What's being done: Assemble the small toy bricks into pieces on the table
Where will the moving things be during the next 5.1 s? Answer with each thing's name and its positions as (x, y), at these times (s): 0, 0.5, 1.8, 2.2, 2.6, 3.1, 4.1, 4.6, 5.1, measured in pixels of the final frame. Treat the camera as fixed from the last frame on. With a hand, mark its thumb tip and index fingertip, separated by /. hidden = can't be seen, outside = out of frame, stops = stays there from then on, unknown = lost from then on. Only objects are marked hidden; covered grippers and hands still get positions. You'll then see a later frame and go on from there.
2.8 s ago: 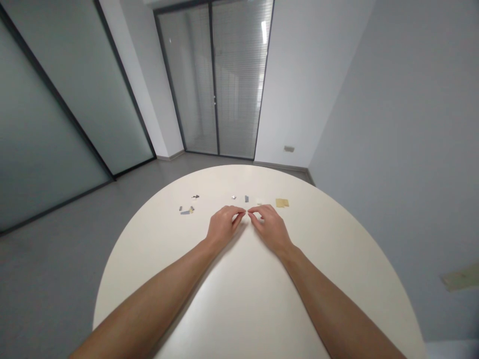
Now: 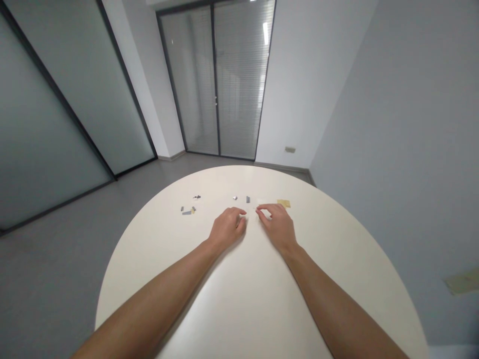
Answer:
small white toy brick: (257, 210) (265, 205) stops
long gray toy brick piece: (187, 212) (187, 212) (187, 212) (187, 212) (187, 212) (187, 212) (224, 218) (244, 221) (248, 222)
left hand: (243, 219)/(246, 215) (243, 222)/(246, 222) (244, 221)/(247, 221) (244, 221)/(247, 222) (243, 221)/(246, 221) (233, 215)/(228, 208) (248, 226)/(249, 215) (240, 226)/(248, 215) (245, 224)/(249, 217)
right hand: (258, 211)/(256, 210) (269, 206)/(268, 205) (266, 202)/(267, 202) (266, 203)/(267, 202) (264, 206)/(266, 205) (261, 217)/(264, 212) (261, 219)/(262, 213) (256, 221)/(256, 218) (250, 225)/(248, 223)

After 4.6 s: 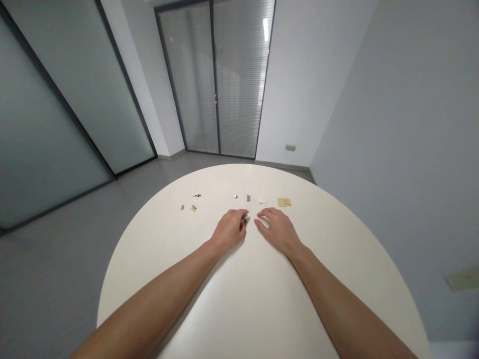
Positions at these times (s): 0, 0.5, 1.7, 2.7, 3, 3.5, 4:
long gray toy brick piece: (245, 219) (249, 221) (251, 213) stops
left hand: (241, 225)/(249, 214) (246, 223)/(250, 216) (247, 216)/(250, 214) (246, 216)/(250, 215) (246, 216)/(250, 214) (247, 218)/(250, 215) (248, 219)/(251, 212)

